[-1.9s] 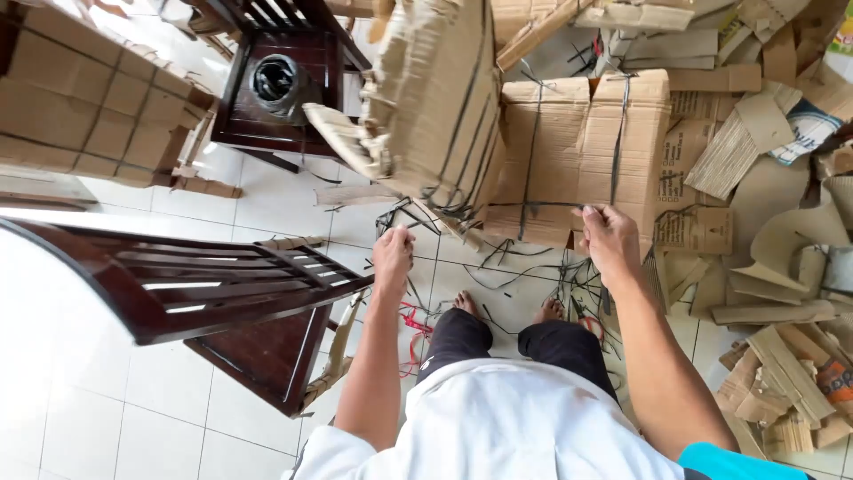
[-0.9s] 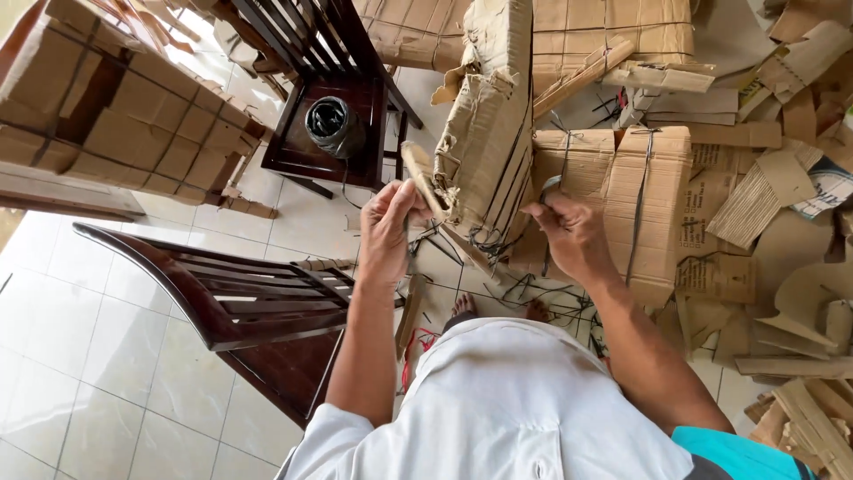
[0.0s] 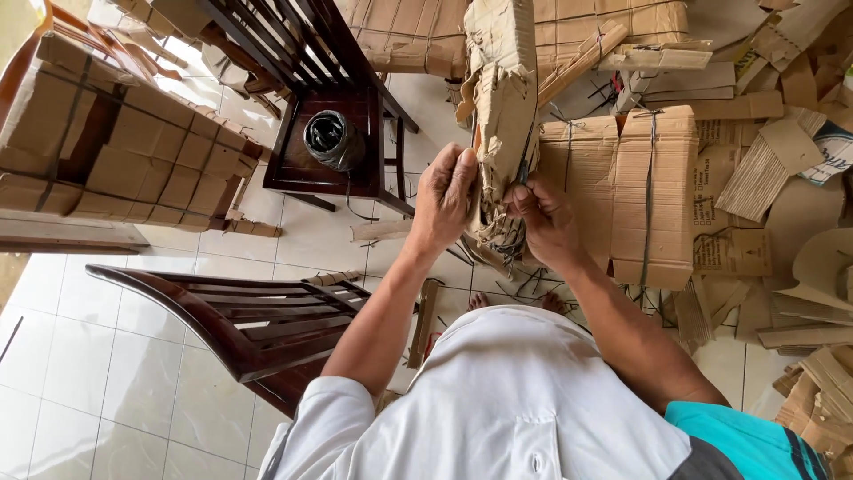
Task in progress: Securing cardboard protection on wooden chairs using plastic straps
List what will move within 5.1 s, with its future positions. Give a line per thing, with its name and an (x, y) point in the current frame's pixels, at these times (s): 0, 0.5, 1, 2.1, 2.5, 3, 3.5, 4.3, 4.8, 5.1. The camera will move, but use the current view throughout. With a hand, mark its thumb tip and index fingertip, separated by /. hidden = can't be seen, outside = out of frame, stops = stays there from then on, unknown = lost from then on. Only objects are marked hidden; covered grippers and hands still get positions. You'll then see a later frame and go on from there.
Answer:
black plastic strap: (521, 173) (477, 220) (482, 223) (486, 197) (483, 209) (464, 193) (472, 176) (478, 166) stops
left hand: (469, 156)/(474, 181) (377, 178)/(401, 198) (422, 206)/(429, 215) (476, 186)/(471, 200) (515, 173)/(503, 193) (475, 140)/(468, 164) (498, 146)/(487, 168) (477, 212)/(447, 186) (454, 199)/(451, 202) (458, 200)/(453, 202)
right hand: (517, 190)/(507, 201) (497, 209)/(478, 205) (485, 218)/(483, 213) (476, 202)/(480, 193) (468, 197)/(477, 210) (479, 201)/(468, 190) (463, 178)/(477, 207) (461, 171)/(462, 197) (461, 170)/(470, 205) (462, 164)/(471, 199)

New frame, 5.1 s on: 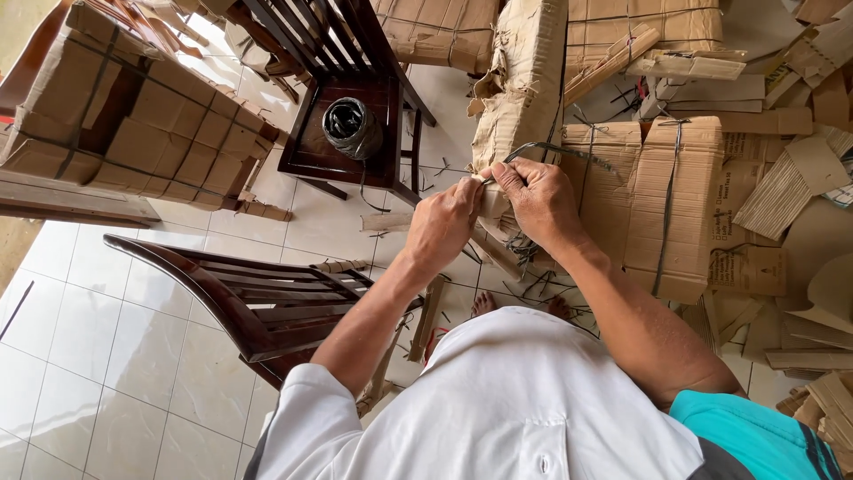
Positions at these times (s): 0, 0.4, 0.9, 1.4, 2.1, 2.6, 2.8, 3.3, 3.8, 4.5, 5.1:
black plastic strap: (509, 157) (528, 150) (565, 161) (526, 176) (536, 171) (540, 177) (542, 175) (528, 164) (521, 184) (532, 179) (527, 171)
left hand: (480, 194)/(475, 196) (498, 172)/(501, 171) (525, 173)/(528, 167) (537, 175)/(541, 165) (545, 174)/(537, 183) (540, 158)/(524, 176) (541, 152)/(524, 172) (532, 151)/(526, 138) (523, 162)/(511, 119) (532, 186)/(531, 179) (538, 176)/(539, 183)
right hand: (488, 157)/(494, 193) (505, 149)/(500, 169) (579, 156)/(573, 149) (574, 148)/(564, 148) (530, 139)/(532, 141) (549, 171)/(548, 167) (533, 179)/(544, 170) (532, 169)/(534, 170) (536, 184)/(531, 189) (548, 168)/(545, 180) (534, 179)/(534, 191)

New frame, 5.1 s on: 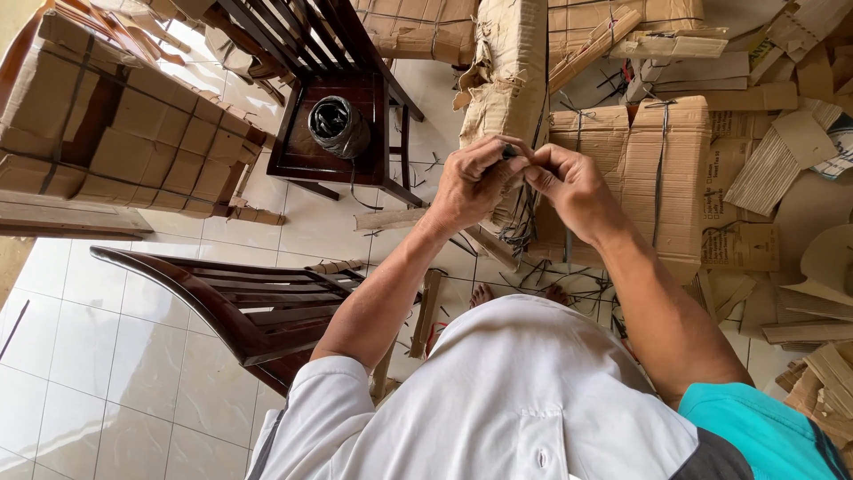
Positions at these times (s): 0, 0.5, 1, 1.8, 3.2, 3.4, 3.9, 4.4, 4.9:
black plastic strap: (514, 155) (508, 174) (520, 178) (529, 181) (557, 147) (553, 140) (546, 143) (545, 156) (539, 158)
left hand: (526, 158)/(526, 167) (493, 146)/(505, 168) (483, 138)/(488, 172) (460, 126)/(469, 158) (538, 149)/(520, 174) (539, 151)/(525, 175) (524, 154)/(536, 125) (522, 171)/(533, 117) (525, 169)/(531, 113)
right hand: (522, 164)/(523, 175) (571, 185)/(561, 204) (586, 115)/(573, 153) (604, 140)/(592, 169) (556, 158)/(556, 127) (556, 149)/(557, 150) (537, 161)/(549, 150) (542, 155)/(543, 150) (532, 164)/(529, 153)

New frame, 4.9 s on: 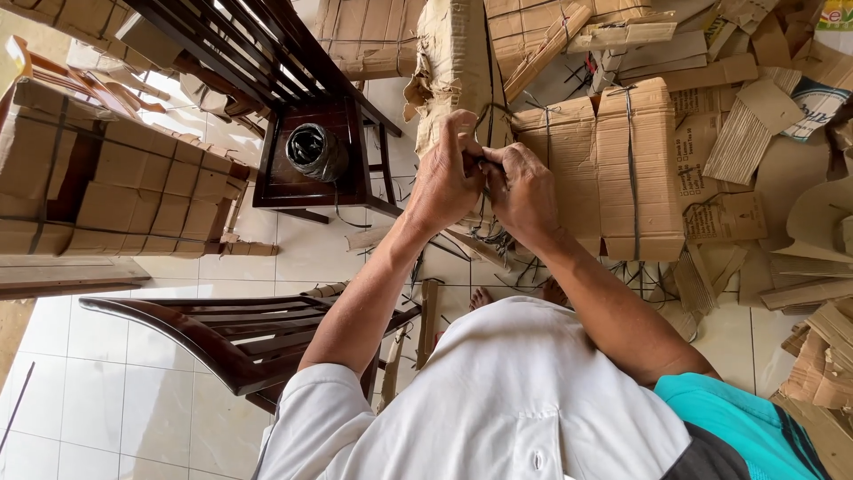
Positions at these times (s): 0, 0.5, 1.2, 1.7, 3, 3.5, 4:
black plastic strap: (484, 157) (484, 171) (480, 180) (468, 174) (451, 159) stops
left hand: (483, 170)/(478, 116) (470, 172)/(476, 167) (464, 154)/(463, 172) (452, 140)/(457, 160) (495, 212)/(478, 188) (463, 195)/(447, 179) (453, 198)/(437, 182)
right hand: (490, 163)/(485, 154) (489, 160)/(484, 164) (497, 182)/(495, 191) (501, 129)/(500, 159) (590, 354)/(590, 352) (592, 383)/(588, 380) (590, 390)/(587, 388)

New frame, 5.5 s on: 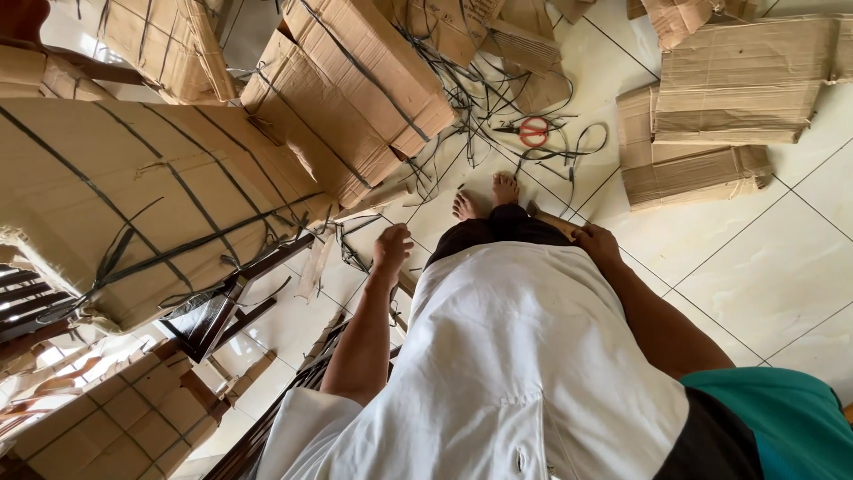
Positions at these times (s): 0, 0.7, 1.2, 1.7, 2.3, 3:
black plastic strap scrap: hidden hidden (513, 106) (494, 112) (577, 55) (604, 52)
left hand: (405, 226)/(403, 224) (417, 151)/(411, 135) (446, 116)/(430, 92) (448, 126)/(426, 101) stops
right hand: (572, 232)/(574, 230) (531, 186)/(528, 189) (509, 115)/(510, 117) (492, 114)/(496, 117) (597, 68)/(590, 50) (599, 78)/(592, 71)

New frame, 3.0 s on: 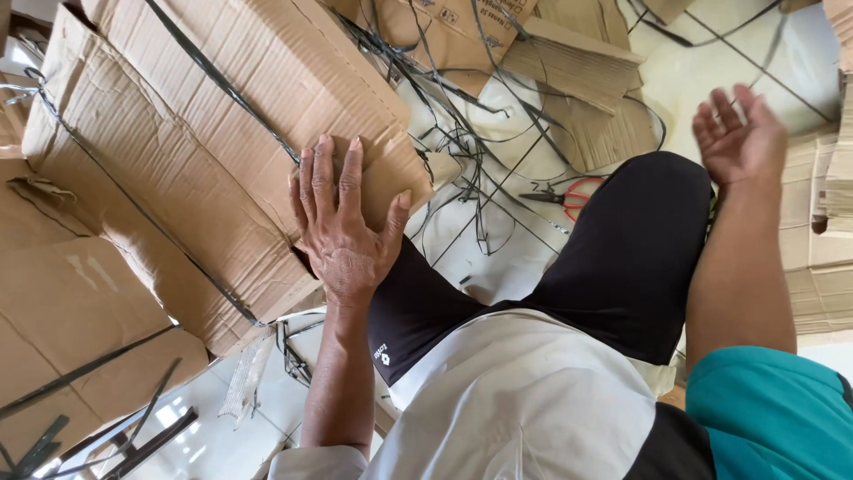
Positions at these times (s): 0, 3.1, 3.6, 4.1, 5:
long black plastic strap: hidden (690, 37) (672, 111) (382, 264) (266, 191)
left hand: (407, 192)/(355, 145) (469, 269)/(483, 282) (423, 178)/(435, 196) (299, 153)/(313, 156) (299, 264)/(298, 218)
right hand: (758, 102)/(735, 89) outside/(735, 32) unknown

